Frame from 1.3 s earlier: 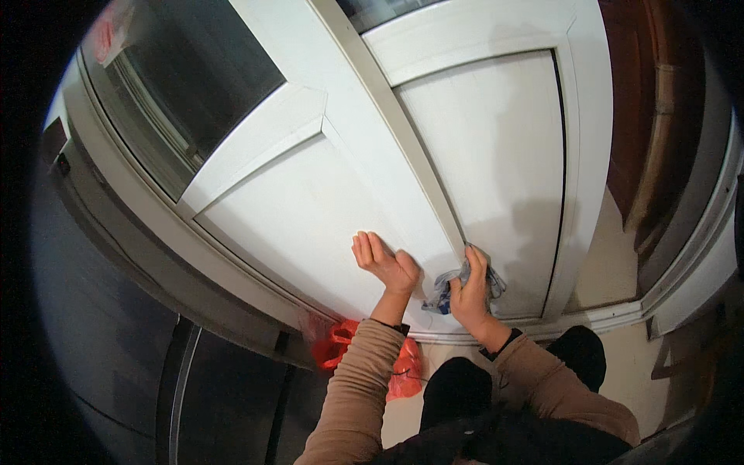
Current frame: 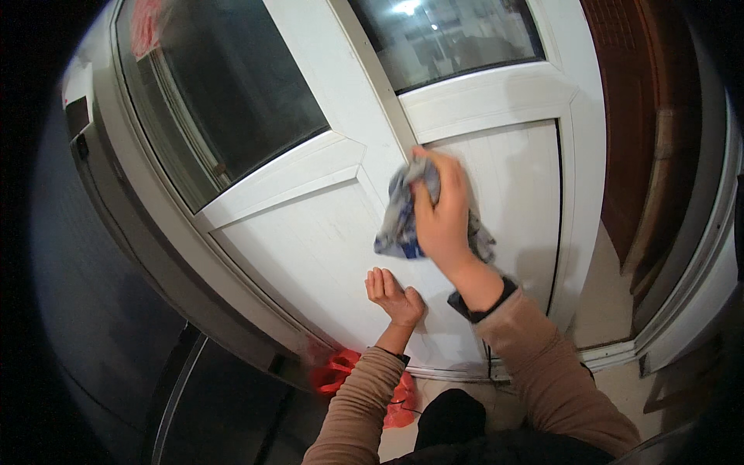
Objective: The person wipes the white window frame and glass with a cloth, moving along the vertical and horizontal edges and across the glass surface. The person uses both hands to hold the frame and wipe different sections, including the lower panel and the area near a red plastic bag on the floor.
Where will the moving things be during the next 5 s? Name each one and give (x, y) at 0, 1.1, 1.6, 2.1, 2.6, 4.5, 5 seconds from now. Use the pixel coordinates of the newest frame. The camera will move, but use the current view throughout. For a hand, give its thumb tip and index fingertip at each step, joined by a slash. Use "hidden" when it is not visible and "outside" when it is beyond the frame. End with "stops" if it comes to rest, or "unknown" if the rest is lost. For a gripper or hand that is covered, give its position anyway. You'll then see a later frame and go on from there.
gray and blue plaid cloth: (416, 212) (493, 245) (387, 155) (414, 214) (428, 233) (740, 213) (565, 151)
right hand: (417, 187)/(422, 154) (484, 238)/(464, 218) (394, 132)/(369, 74) (412, 196)/(400, 150) (414, 169)/(389, 122) (713, 159)/(713, 130) (563, 129)/(585, 95)

